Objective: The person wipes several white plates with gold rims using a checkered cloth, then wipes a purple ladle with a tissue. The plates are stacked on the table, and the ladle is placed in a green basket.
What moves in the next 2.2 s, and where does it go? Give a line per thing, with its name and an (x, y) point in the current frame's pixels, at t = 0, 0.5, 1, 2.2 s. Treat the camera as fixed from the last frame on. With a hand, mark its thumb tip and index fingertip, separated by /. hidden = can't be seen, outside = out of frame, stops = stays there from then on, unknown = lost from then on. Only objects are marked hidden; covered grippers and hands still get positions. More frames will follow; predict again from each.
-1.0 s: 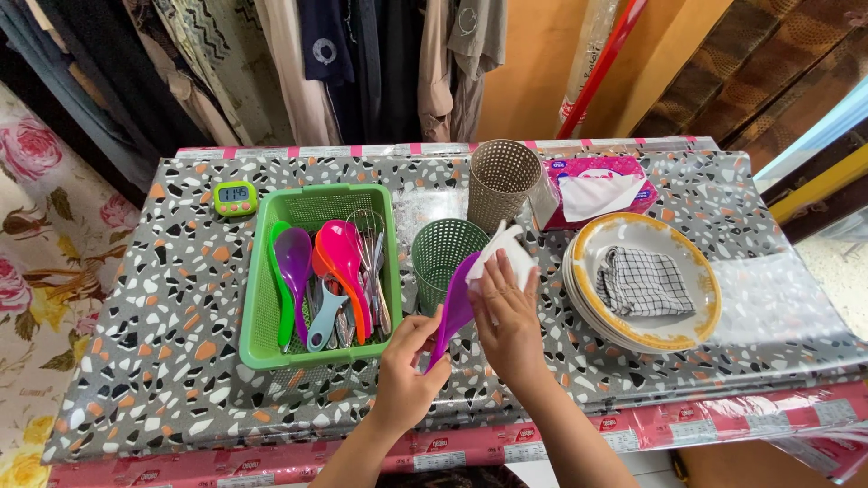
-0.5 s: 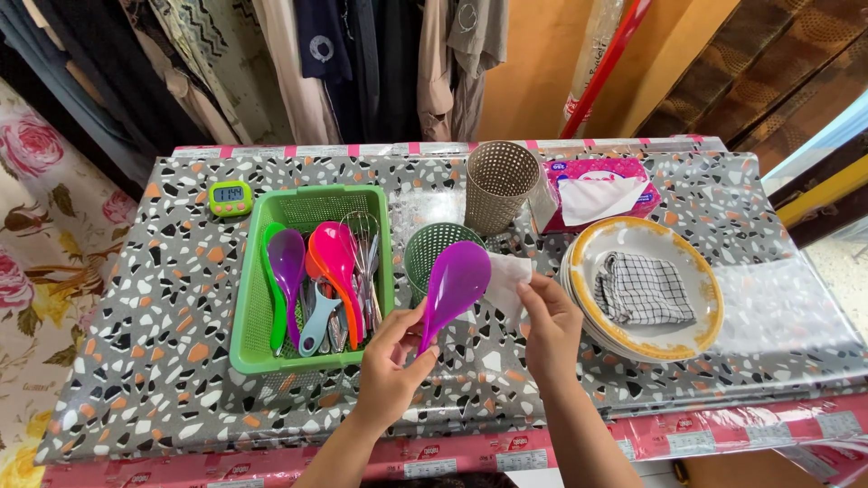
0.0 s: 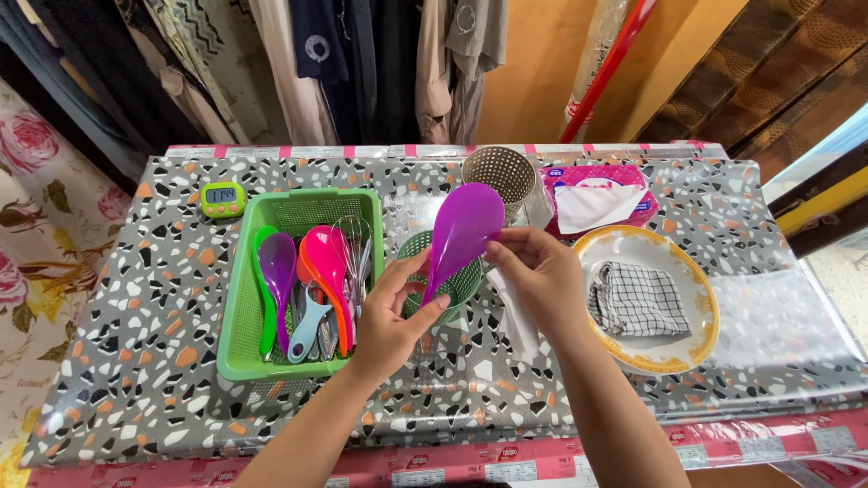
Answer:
purple plastic ladle: (460, 235) (457, 196) (438, 239) (413, 250)
white tissue: (515, 314) (517, 272) (498, 286) (402, 359)
left hand: (451, 298)/(434, 247) (428, 205)/(422, 172) (413, 232)/(409, 234) (274, 313)/(265, 308)
right hand: (485, 249)/(492, 236) (488, 200)/(499, 190) (466, 237)/(469, 232) (410, 343)/(396, 309)

